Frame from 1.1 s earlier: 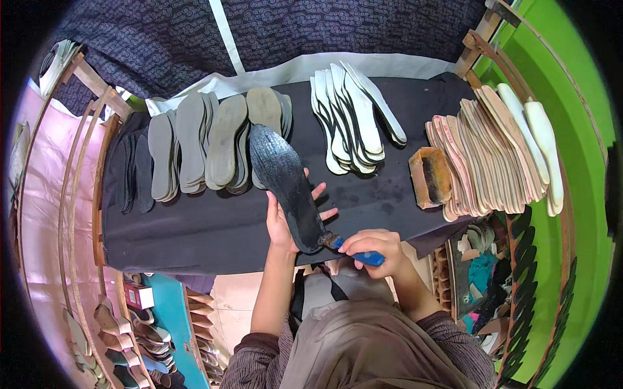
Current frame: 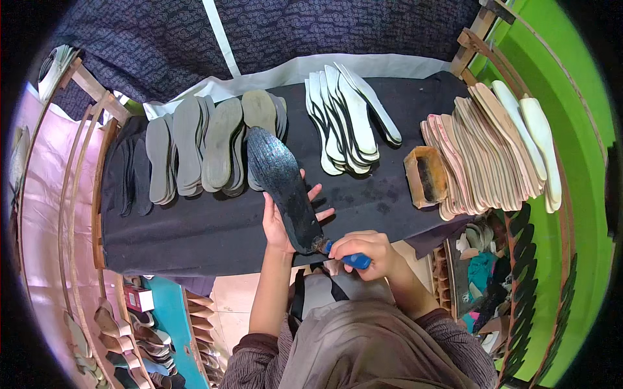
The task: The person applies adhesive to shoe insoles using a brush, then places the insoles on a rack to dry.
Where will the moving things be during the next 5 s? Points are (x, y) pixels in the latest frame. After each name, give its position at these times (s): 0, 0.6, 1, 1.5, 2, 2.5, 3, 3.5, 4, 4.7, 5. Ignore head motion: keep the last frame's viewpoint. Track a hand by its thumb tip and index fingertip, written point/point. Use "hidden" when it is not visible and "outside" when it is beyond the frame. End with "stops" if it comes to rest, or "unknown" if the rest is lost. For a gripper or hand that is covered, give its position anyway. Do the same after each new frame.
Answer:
blue-handled glue brush: (339, 253) (340, 257) (347, 245) (322, 259) (320, 252) (323, 249) (326, 257) (328, 253) (332, 260) (329, 258) (328, 254)
left hand: (263, 192)/(292, 170) (260, 192)/(289, 169) (262, 192)/(290, 169) (264, 193)/(293, 170) (271, 193)/(301, 175) (275, 194)/(306, 178) (271, 193)/(301, 175) (267, 194)/(296, 174) (263, 194)/(290, 172) (261, 196)/(286, 173) (265, 195)/(297, 174)
right hand: (343, 262)/(338, 254) (345, 263)/(340, 257) (346, 257)/(342, 250) (328, 267)/(320, 263) (323, 266)/(318, 255) (324, 263)/(321, 253) (328, 263)/(324, 256) (330, 270)/(329, 260) (337, 272)/(330, 264) (332, 271)/(327, 261) (329, 264)/(327, 255)

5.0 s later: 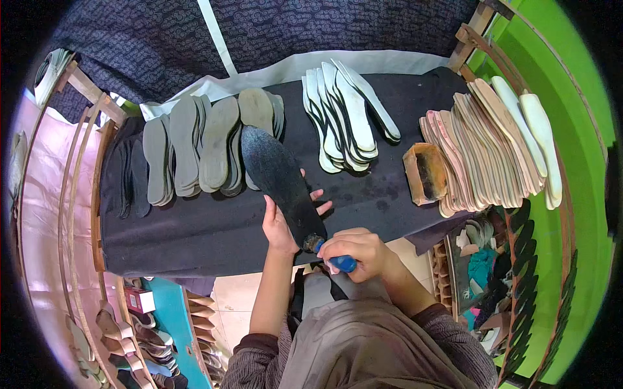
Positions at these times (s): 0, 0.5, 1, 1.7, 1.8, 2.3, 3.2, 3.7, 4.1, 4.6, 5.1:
black insole: (283, 187) (293, 185) (298, 187) (297, 187) (301, 188) (481, 244) (573, 263) (569, 256) (569, 255) (569, 259) (576, 261)
blue-handled glue brush: (328, 253) (373, 203) (438, 178) (428, 186) (425, 190) hidden hidden hidden hidden hidden hidden
left hand: (264, 194)/(296, 171) (272, 193)/(310, 179) (275, 192)/(309, 181) (270, 191)/(304, 179) (276, 190)/(309, 179) (441, 238)/(472, 245) (571, 245)/(571, 238) (563, 245)/(566, 232) (561, 245)/(563, 233) (562, 248)/(561, 231) (540, 266)/(545, 262)
right hand: (329, 263)/(327, 254) (370, 211)/(377, 204) (437, 184)/(441, 177) (423, 206)/(429, 192) (419, 215)/(428, 196) (465, 310)/(489, 294) (542, 279)/(565, 283) (553, 261)/(565, 272) (555, 259)/(565, 270) (555, 270)/(564, 276) (541, 287)/(549, 286)

